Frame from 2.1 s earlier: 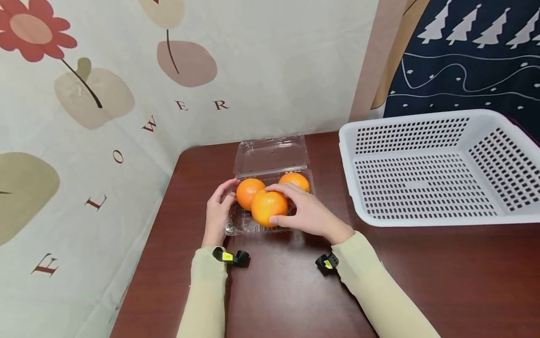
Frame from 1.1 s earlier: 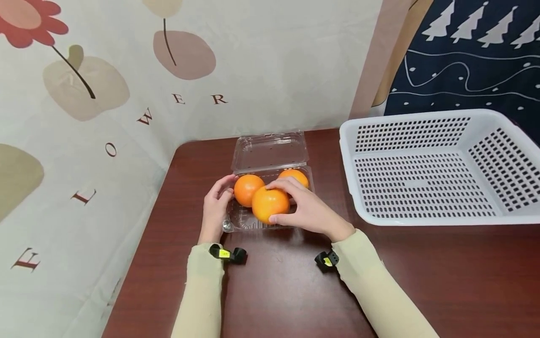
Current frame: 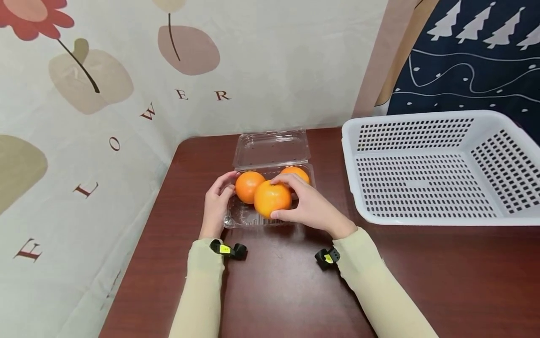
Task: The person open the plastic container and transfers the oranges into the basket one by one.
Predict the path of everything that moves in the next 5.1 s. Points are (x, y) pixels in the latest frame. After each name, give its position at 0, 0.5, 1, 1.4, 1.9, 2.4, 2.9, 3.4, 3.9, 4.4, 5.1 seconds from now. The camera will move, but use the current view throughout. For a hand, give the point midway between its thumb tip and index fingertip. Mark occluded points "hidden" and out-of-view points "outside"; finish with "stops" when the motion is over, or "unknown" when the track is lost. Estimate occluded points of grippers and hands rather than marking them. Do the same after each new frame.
large orange: (273, 199) (276, 192) (280, 188) (282, 186) (280, 186) (279, 187) (284, 183) (287, 180) (294, 177) (305, 172) (325, 162)
right hand: (263, 200) (267, 191) (272, 184) (273, 183) (271, 184) (270, 185) (275, 181) (279, 178) (287, 176) (298, 170) (320, 158)

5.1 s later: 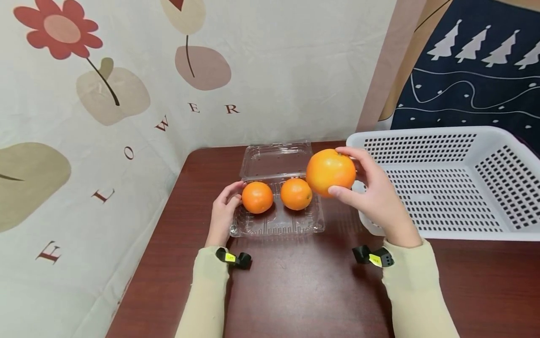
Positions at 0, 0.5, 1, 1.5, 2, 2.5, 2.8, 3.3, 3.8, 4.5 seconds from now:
large orange: (331, 173) (333, 171) (335, 170) (334, 172) (343, 162) (345, 161) (342, 161) (351, 161) (358, 158) (374, 158)
right hand: (327, 169) (330, 168) (332, 166) (330, 166) (335, 157) (335, 159) (328, 164) (336, 165) (344, 162) (357, 158)

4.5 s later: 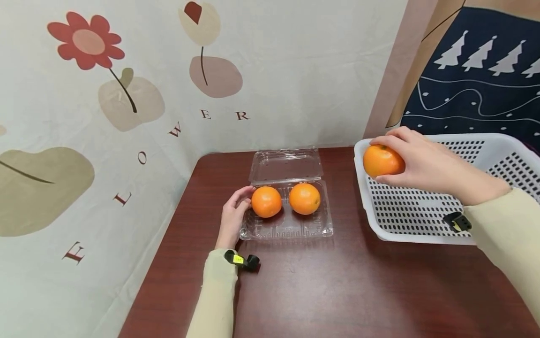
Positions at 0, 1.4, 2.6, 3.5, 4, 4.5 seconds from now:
large orange: (384, 162) (395, 166) (396, 173) (397, 177) (397, 181) (398, 182)
right hand: (367, 163) (381, 163) (383, 168) (383, 171) (383, 175) (384, 178)

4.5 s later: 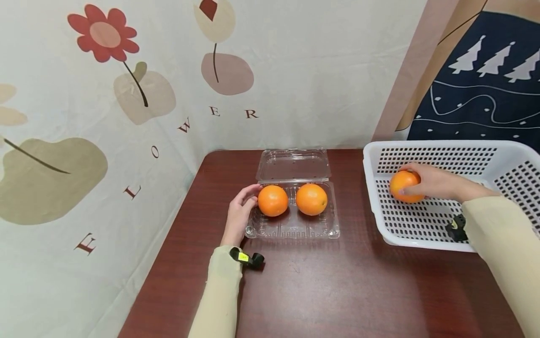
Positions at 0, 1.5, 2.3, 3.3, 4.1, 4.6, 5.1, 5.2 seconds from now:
right hand: (393, 181) (396, 182) (398, 182) (400, 174) (393, 172) (380, 173) (366, 177) (362, 178)

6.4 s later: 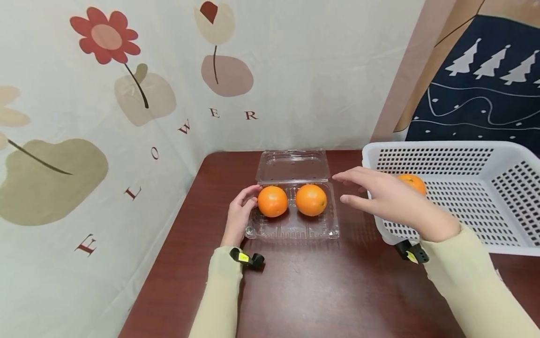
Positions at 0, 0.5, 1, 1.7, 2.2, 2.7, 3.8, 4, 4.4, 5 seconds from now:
right hand: (332, 190) (326, 197) (320, 201) (318, 199) (315, 203) (306, 209) (286, 218) stops

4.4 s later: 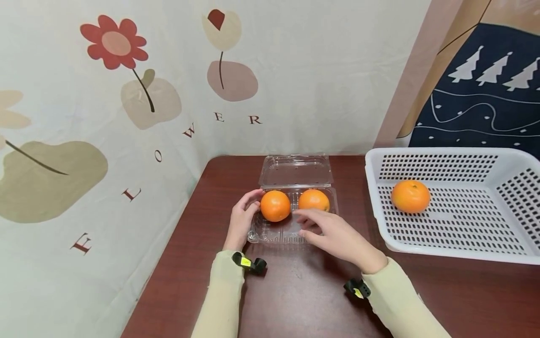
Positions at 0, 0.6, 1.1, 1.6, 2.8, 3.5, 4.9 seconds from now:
right hand: (288, 224) (290, 225) (291, 228) (291, 231) (296, 222) (297, 219) (301, 216)

